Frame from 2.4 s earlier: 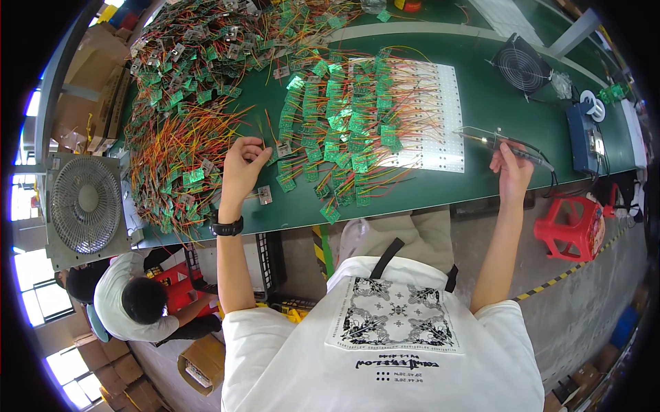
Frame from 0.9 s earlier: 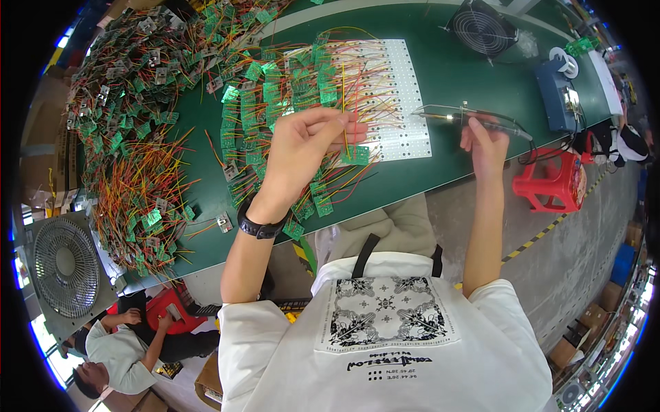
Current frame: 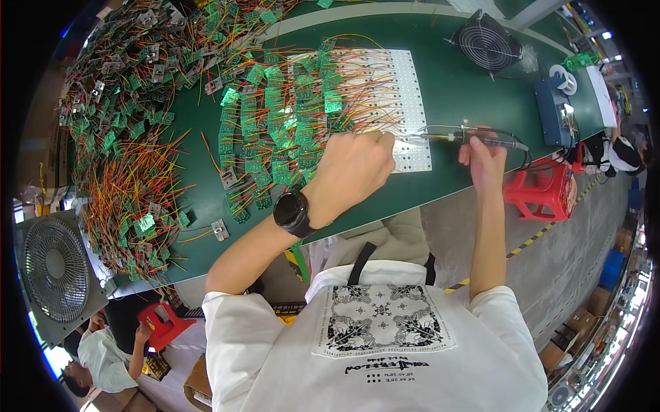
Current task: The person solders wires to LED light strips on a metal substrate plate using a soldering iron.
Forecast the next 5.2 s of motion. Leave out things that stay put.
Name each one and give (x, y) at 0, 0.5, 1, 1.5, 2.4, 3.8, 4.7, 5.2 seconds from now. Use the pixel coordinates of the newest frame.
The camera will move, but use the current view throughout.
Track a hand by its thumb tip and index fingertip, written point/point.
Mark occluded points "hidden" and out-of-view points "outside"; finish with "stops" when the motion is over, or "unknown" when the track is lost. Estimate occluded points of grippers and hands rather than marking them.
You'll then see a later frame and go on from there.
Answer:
soldering iron with solder feed tube: (481, 137) (481, 135) (479, 140) (478, 140) (486, 135) (480, 151) (483, 148) (476, 137)
right hand: (472, 138)/(470, 129) (473, 137)/(471, 128) (471, 141)/(468, 133) (469, 143)/(468, 133) (480, 136)/(475, 128) (471, 153)/(471, 141) (475, 151)/(474, 139) (478, 139)/(476, 131)

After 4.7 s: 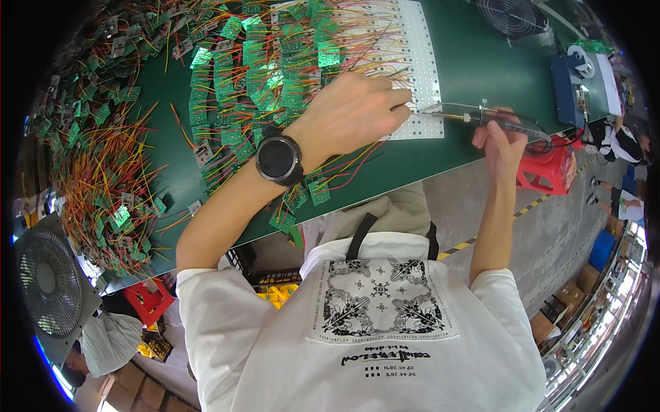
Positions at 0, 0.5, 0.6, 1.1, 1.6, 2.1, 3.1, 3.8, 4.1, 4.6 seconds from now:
soldering iron with solder feed tube: (499, 119) (491, 106) (489, 104) (486, 103) (495, 107) (486, 106) (500, 114) (497, 117) (492, 122) (489, 124)
small green circuit board with wires: (195, 207) (195, 207) (195, 207) (192, 221) (190, 234) (211, 254) hidden hidden hidden hidden
left hand: (386, 118)/(387, 111) (408, 116)/(396, 105) (406, 106)/(403, 88) (192, 192)/(184, 213) (197, 227)/(179, 221) (195, 246)/(198, 239) (404, 119)/(402, 114) (402, 138)/(404, 131) (398, 133)/(404, 126) unknown
right hand: (491, 121)/(489, 108) (494, 109)/(490, 99) (488, 107)/(485, 97) (487, 105)/(485, 94) (488, 107)/(486, 96) (492, 109)/(489, 97) (495, 114)/(494, 102) (491, 118)/(489, 106) (486, 124)/(483, 110) (483, 125)/(483, 109)

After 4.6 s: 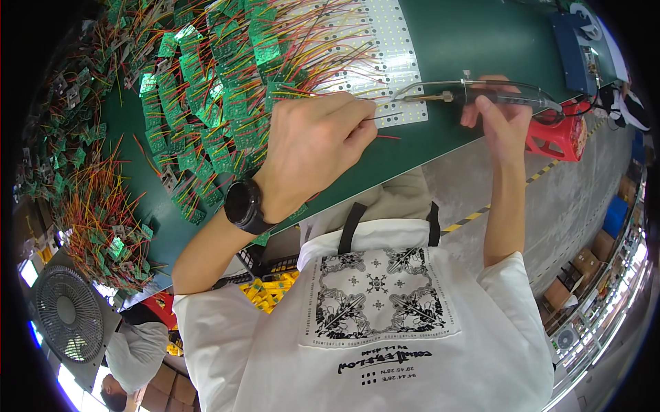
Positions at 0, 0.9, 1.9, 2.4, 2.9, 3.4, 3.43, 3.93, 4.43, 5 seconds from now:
soldering iron with solder feed tube: (485, 96) (487, 94) (485, 97) (483, 102) (482, 101) (486, 102) (487, 102) (488, 85) stops
right hand: (478, 97)/(476, 78) (478, 98)/(476, 80) (480, 99)/(477, 81) (476, 104)/(475, 85) (475, 106)/(474, 86) (478, 105)/(476, 85) (479, 105)/(477, 85) (477, 88)/(476, 74) (481, 86)/(478, 70) (481, 84)/(476, 67)

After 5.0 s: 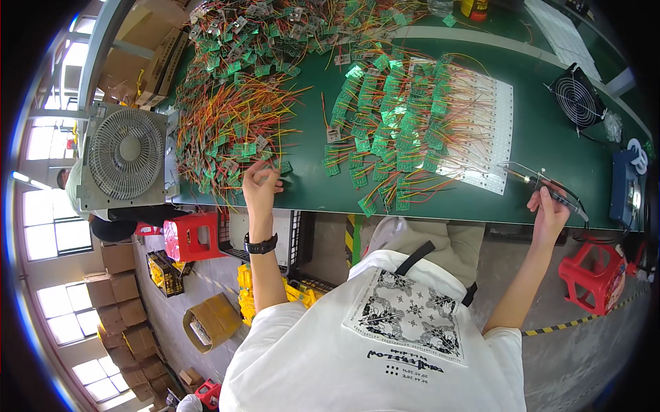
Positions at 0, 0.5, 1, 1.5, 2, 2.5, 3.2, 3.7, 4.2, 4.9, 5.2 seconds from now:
soldering iron with solder feed tube: (550, 190) (551, 189) (555, 177) (570, 152) (571, 156) (568, 154) (559, 179) (539, 201) (538, 201) (548, 194) (545, 197)
small green circuit board with wires: (262, 175) (294, 162) (289, 153) (317, 173) (340, 161) hidden hidden hidden hidden hidden hidden
left hand: (275, 167)/(270, 163) (283, 162)/(291, 158) (283, 148)/(291, 141) (307, 152)/(315, 153) (344, 137)/(349, 133) (471, 182)/(476, 179) (464, 180)/(469, 176) (464, 179)/(468, 176) (463, 180)/(468, 175) (473, 182)/(475, 177) (468, 195)/(467, 192)
right hand: (543, 188)/(544, 177) (545, 188)/(546, 177) (552, 177)/(551, 168) (570, 150)/(568, 145) (568, 152)/(566, 146) (565, 151)/(563, 145) (557, 177)/(558, 170) (535, 202)/(538, 192) (534, 202)/(538, 193) (546, 195)/(546, 186) (544, 195)/(543, 187)

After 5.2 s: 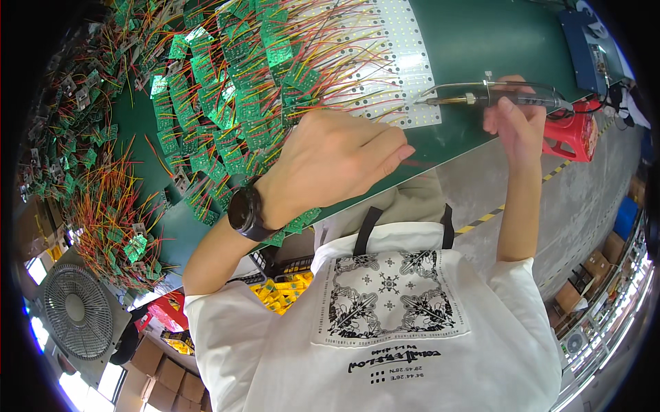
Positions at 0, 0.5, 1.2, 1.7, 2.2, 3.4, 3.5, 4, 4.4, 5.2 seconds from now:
soldering iron with solder feed tube: (503, 98) (498, 107) (493, 111) (491, 111) (500, 100) (514, 11) (510, 6) (509, 2) stops
white LED strip plate: (363, 55) (363, 55) (363, 55) (363, 55) (363, 55) (345, 29) (336, 29) (314, 24) (284, 10) (292, 7)
left hand: (391, 152)/(386, 147) (384, 142)/(389, 132) (378, 140)/(383, 134) (377, 140)/(382, 132) (379, 140)/(382, 133) (450, 99)/(444, 83) (448, 93)/(439, 77) (435, 62)/(411, 44) outside outside
right hand: (502, 97)/(494, 83) (495, 108)/(492, 88) (490, 114)/(489, 95) (490, 113)/(488, 95) (498, 100)/(493, 82) (509, 2)/(504, 0) (508, 1)/outside (513, 1)/outside stops

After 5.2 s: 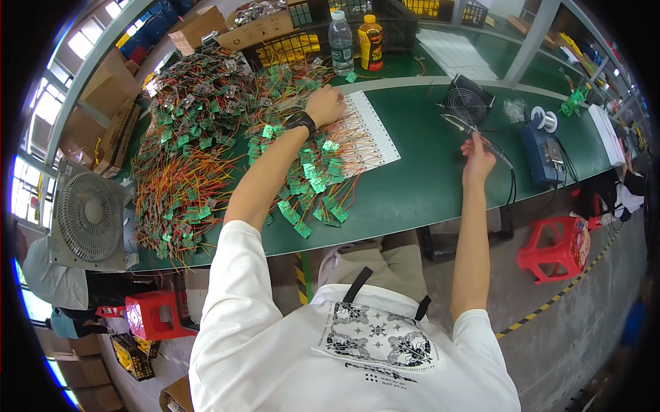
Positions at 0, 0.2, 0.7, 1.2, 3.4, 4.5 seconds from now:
white LED strip plate: (357, 134) (361, 136) (361, 134) (358, 137) (358, 137) (349, 145)
left hand: (343, 104)/(340, 98) (348, 108)/(345, 103) (345, 108)/(340, 101) (299, 254)/(305, 261) (297, 315)/(302, 315) (331, 110)/(320, 107)

